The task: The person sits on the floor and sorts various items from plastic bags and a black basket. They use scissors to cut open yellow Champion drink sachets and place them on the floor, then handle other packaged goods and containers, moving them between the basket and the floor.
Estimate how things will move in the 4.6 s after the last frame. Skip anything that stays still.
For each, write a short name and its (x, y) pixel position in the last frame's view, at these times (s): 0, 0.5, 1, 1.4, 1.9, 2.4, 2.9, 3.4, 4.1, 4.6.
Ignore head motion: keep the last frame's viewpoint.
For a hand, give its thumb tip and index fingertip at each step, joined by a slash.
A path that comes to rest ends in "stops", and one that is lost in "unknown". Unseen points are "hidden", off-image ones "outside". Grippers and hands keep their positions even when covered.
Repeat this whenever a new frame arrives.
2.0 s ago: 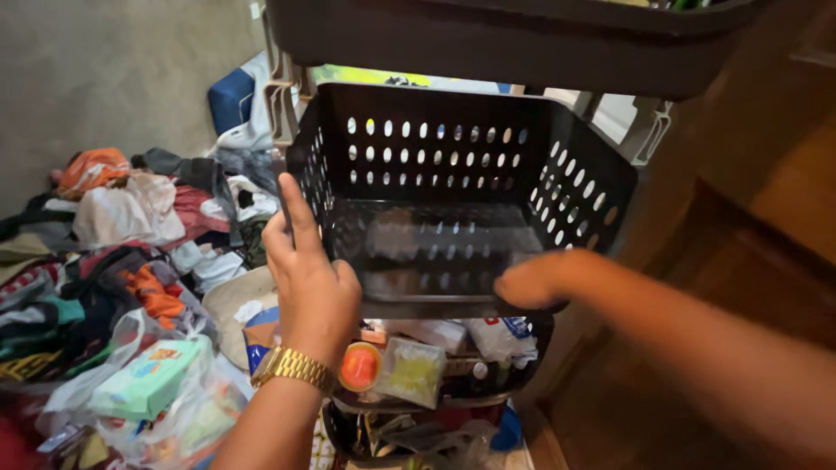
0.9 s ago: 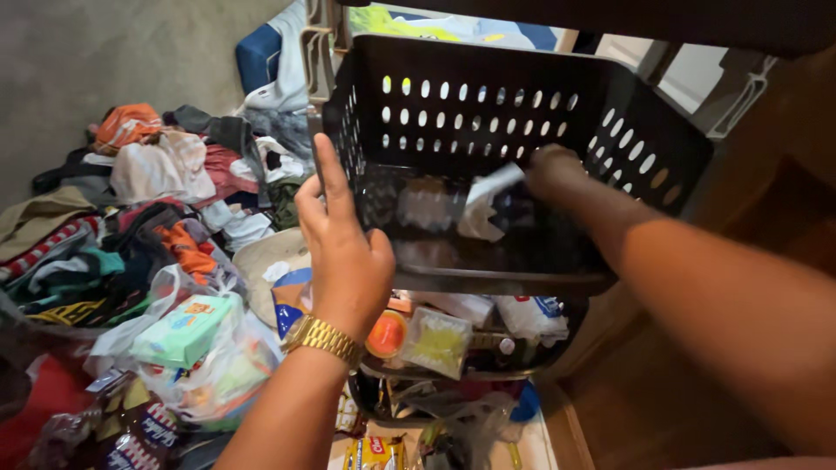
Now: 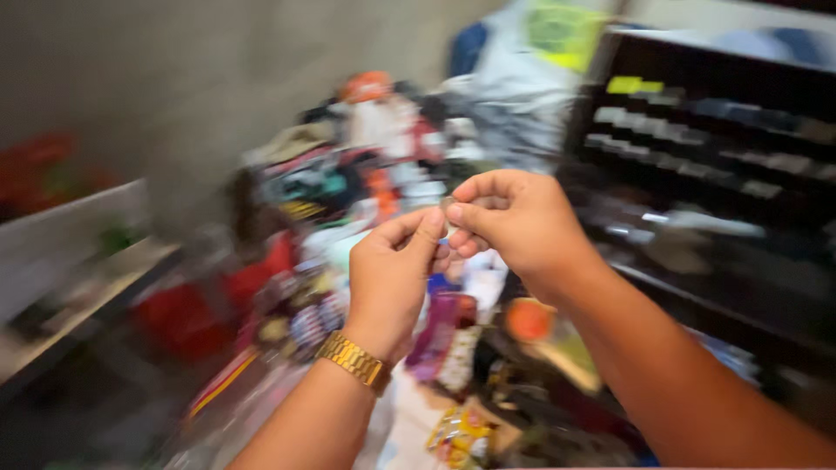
white cleaning wipe: (684, 240) (684, 240) (684, 240) (655, 240) (712, 242) (688, 252) (664, 262) (639, 273) (692, 226) (688, 230)
left hand: (439, 217)/(448, 215) (85, 310)/(92, 312) (298, 287)/(301, 275) (565, 202)/(521, 137) (563, 198)/(552, 135) (567, 197)/(554, 135) (567, 197)/(556, 137) (558, 197)/(545, 135) (563, 198)/(552, 136) (567, 199)/(555, 138)
right hand: (457, 213)/(458, 205) (224, 338)/(218, 329) (375, 302)/(364, 296) (675, 218)/(673, 213) (702, 247)/(703, 230) (738, 281)/(741, 275) (723, 305)/(724, 307) (651, 267)/(649, 261) (688, 238)/(688, 226) (738, 278)/(747, 273)

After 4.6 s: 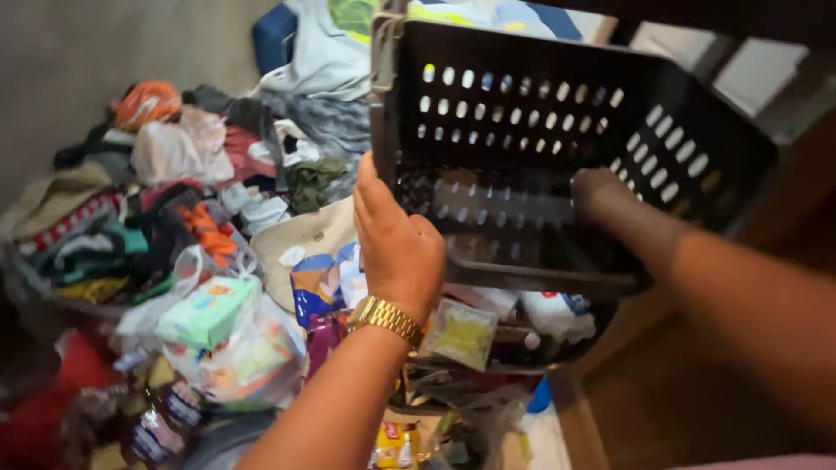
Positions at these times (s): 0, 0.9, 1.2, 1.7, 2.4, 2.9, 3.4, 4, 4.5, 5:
white cleaning wipe: (527, 189) (525, 212) (426, 179) (408, 180) (450, 160) hidden hidden (607, 259) hidden hidden
right hand: (575, 215)/(580, 208) (480, 258)/(477, 253) (397, 217)/(397, 215) (405, 200)/(402, 197) (425, 154)/(426, 156) (519, 173)/(522, 176) (598, 206)/(593, 200) (604, 253)/(608, 257) (488, 190)/(496, 188) (552, 270)/(542, 275)

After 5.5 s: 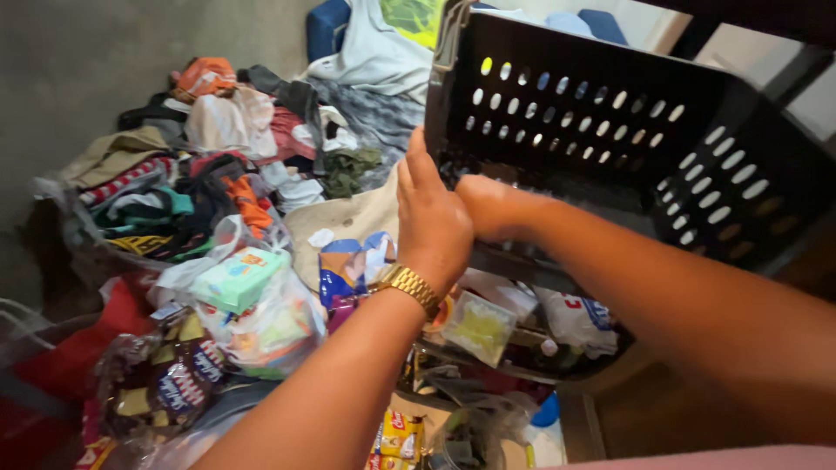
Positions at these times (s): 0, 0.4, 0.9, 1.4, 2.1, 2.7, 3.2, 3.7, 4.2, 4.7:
white cleaning wipe: hidden (627, 271) (577, 249) (507, 218) (525, 250) (604, 287) (649, 309) (542, 214) (460, 142) hidden
left hand: (445, 190)/(414, 125) (439, 192)/(411, 125) (453, 192)/(416, 129) (428, 220)/(438, 200) (507, 285)/(516, 267) (456, 207)/(429, 163) (451, 204)/(423, 160) (451, 196)/(425, 157) (454, 197)/(420, 149) (455, 197)/(420, 151)
right hand: (464, 231)/(468, 230) (593, 270)/(584, 271) (479, 233)/(488, 237) (514, 210)/(489, 191) (539, 237)/(513, 236) (637, 269)/(636, 272) (633, 307)/(618, 304) (444, 202)/(444, 199) (457, 137)/(464, 139) (479, 160)/(490, 165)

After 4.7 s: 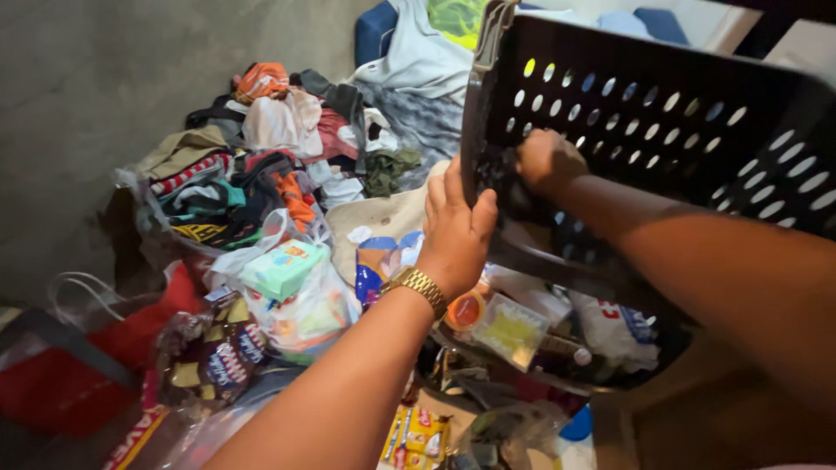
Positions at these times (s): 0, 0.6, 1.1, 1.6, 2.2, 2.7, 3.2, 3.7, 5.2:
white cleaning wipe: hidden hidden hidden hidden hidden hidden (468, 155) (481, 82) outside
left hand: (492, 197)/(460, 151) (492, 195)/(460, 147) (489, 192)/(460, 142) (488, 190)/(460, 139) (475, 180)/(459, 140) (465, 182)/(458, 143) (457, 178)/(449, 146) (459, 180)/(451, 148) outside
right hand: (516, 162)/(527, 168) (664, 218)/(662, 218) (663, 259)/(660, 256) (662, 250)/(662, 250) (483, 188)/(489, 194) (475, 202)/(471, 206) (466, 150)/(457, 149) (481, 70)/(483, 50) outside

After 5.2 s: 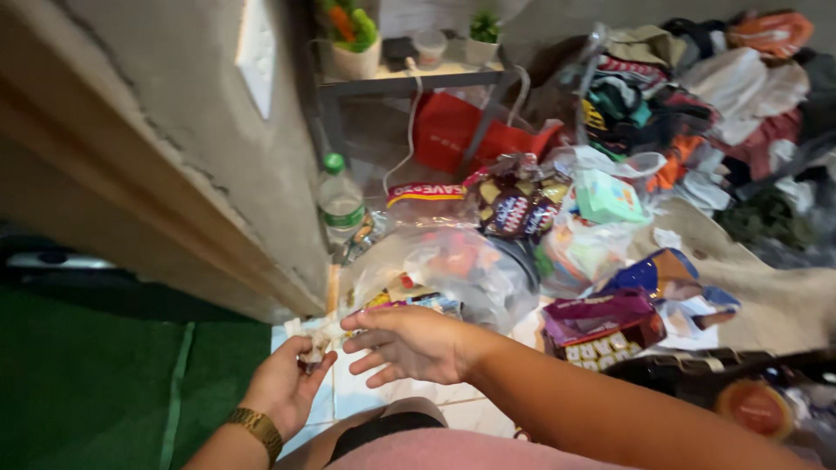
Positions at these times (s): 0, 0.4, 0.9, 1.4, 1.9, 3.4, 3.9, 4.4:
white cleaning wipe: (313, 342) (259, 318) hidden hidden hidden hidden hidden hidden
left hand: (310, 342)/(315, 343) (244, 338)/(276, 360) (445, 319)/(450, 324) (507, 375)/(505, 380) (508, 396)/(504, 397) unknown
right hand: (365, 317)/(346, 329) (371, 300)/(358, 311) (492, 372)/(509, 366) (534, 443)/(533, 441) (536, 439)/(531, 436) unknown

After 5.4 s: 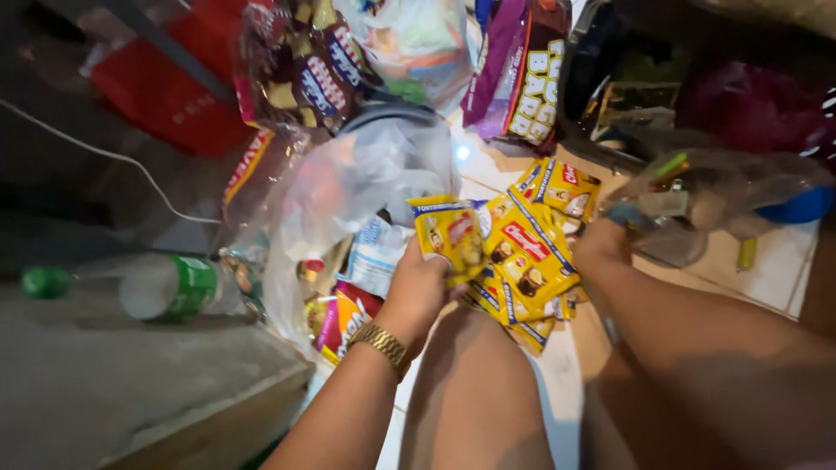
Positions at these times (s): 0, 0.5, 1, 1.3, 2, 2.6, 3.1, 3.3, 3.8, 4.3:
black-handled scissors: hidden (628, 258) (687, 304) (758, 423) outside outside outside outside outside outside
yellow Champion drink sachet: (451, 238) (470, 225) (560, 261) (625, 147) hidden hidden hidden hidden hidden hidden
left hand: (444, 267)/(443, 234) (455, 216)/(496, 205) (551, 277)/(615, 229) (540, 214)/(651, 108) unknown
right hand: (576, 242)/(589, 241) (625, 264)/(624, 285) (676, 357)/(647, 374) outside unknown

